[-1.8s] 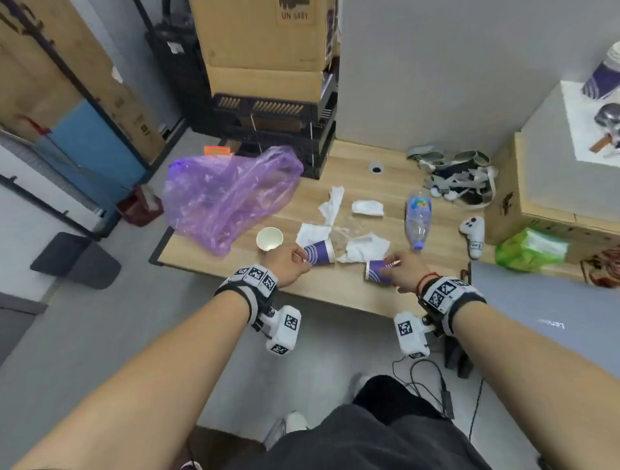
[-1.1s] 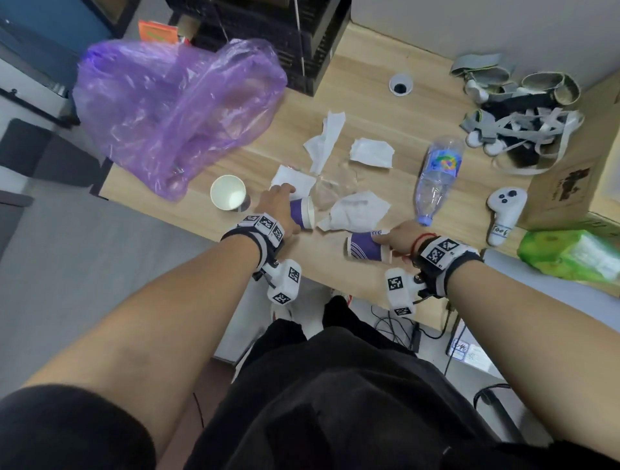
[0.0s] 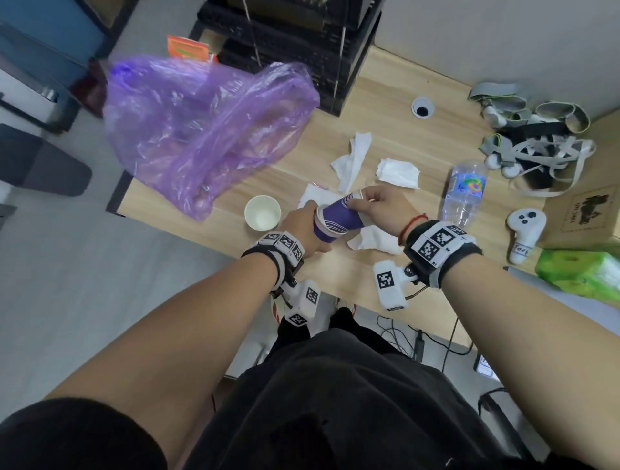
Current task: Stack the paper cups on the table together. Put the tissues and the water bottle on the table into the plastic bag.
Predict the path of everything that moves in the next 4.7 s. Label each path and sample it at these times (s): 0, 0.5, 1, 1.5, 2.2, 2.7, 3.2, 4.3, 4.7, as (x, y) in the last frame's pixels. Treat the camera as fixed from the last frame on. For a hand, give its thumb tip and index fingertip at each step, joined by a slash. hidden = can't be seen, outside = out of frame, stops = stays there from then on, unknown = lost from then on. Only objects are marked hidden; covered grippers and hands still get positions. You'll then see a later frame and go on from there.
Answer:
purple paper cup: (344, 213) (276, 194) (253, 223) (150, 335) (157, 402) (146, 406) (228, 313) (404, 147) (394, 95)
purple paper cup: hidden hidden hidden hidden (162, 422) (143, 420) (203, 332) hidden hidden
left hand: (332, 249)/(318, 220) (282, 230)/(261, 196) (196, 259)/(193, 248) (137, 406)/(132, 406) (173, 426)/(155, 421) (123, 434)/(132, 432) (178, 334)/(186, 341) (268, 160)/(250, 136) (271, 115)/(283, 111)
right hand: (347, 200)/(362, 216) (267, 197)/(289, 167) (262, 246)/(252, 213) (151, 340)/(155, 302) (163, 404)/(160, 375) (140, 406)/(152, 365) (202, 313)/(221, 282) (390, 163)/(423, 132) (379, 113)/(411, 83)

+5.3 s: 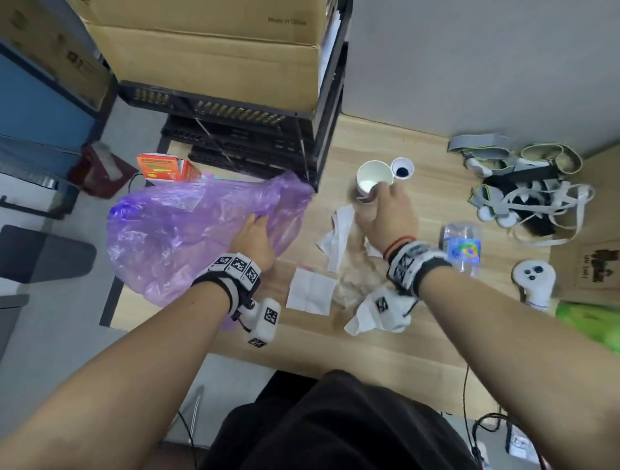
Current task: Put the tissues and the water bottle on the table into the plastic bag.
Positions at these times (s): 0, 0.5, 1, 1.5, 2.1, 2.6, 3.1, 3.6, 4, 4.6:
purple paper cup: (373, 180) (378, 188) (378, 188) (378, 188) (378, 188) (378, 188) (378, 188) (378, 188) (378, 188) (370, 196)
purple plastic bag: (201, 233) (218, 256) (237, 263) (244, 259) (335, 194) (342, 233) (335, 236) (336, 208) (307, 235) (298, 247)
clear plastic water bottle: (461, 248) (461, 248) (461, 248) (461, 248) (461, 248) (461, 248) (447, 246) hidden hidden hidden
small folded white tissue: (378, 252) (378, 252) (375, 264) hidden hidden hidden hidden hidden hidden hidden
large crumpled white tissue: (368, 314) (368, 314) (368, 314) (373, 314) (300, 253) hidden hidden hidden (301, 289) (293, 286)
left hand: (270, 245)/(267, 216) (268, 297)/(252, 259) (303, 288)/(287, 253) (306, 296)/(281, 255) (292, 294)/(288, 208) (329, 304)/(324, 239) (353, 304)/(345, 243) (348, 285)/(332, 216) (279, 291)/(280, 239) (253, 277)/(220, 226)
right hand: (358, 213)/(373, 196) (338, 279)/(327, 271) (389, 313)/(369, 258) (382, 303)/(372, 298) (285, 287)/(289, 273) (454, 232)/(456, 225) (440, 277)/(455, 268) (337, 298)/(343, 298) (329, 284)/(322, 277) (367, 212)/(368, 182)

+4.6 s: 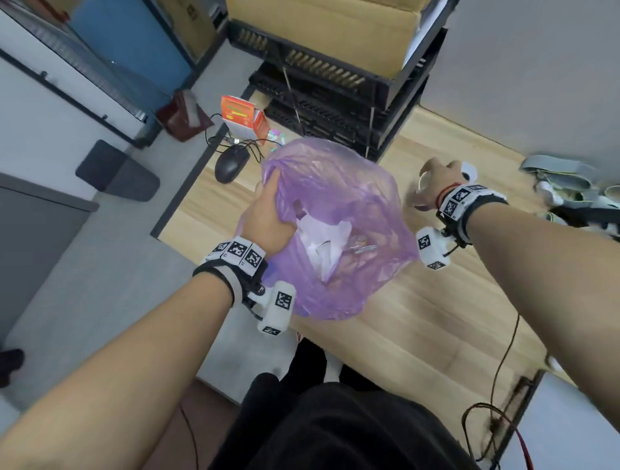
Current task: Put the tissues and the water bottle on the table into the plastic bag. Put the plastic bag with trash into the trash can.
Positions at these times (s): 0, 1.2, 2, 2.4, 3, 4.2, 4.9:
purple paper cup: hidden (220, 251) outside outside hidden hidden hidden
purple plastic bag: (334, 228) (205, 244) outside outside outside (71, 145) (109, 166)
large crumpled white tissue: (323, 244) (244, 270) outside outside outside hidden hidden
left hand: (290, 223)/(276, 168) (100, 214)/(110, 210) outside outside outside (75, 152)/(69, 155) (88, 173)/(98, 180)
right hand: (415, 201)/(425, 174) (282, 221)/(280, 224) outside outside outside (82, 148)/(84, 145) (126, 144)/(136, 145)

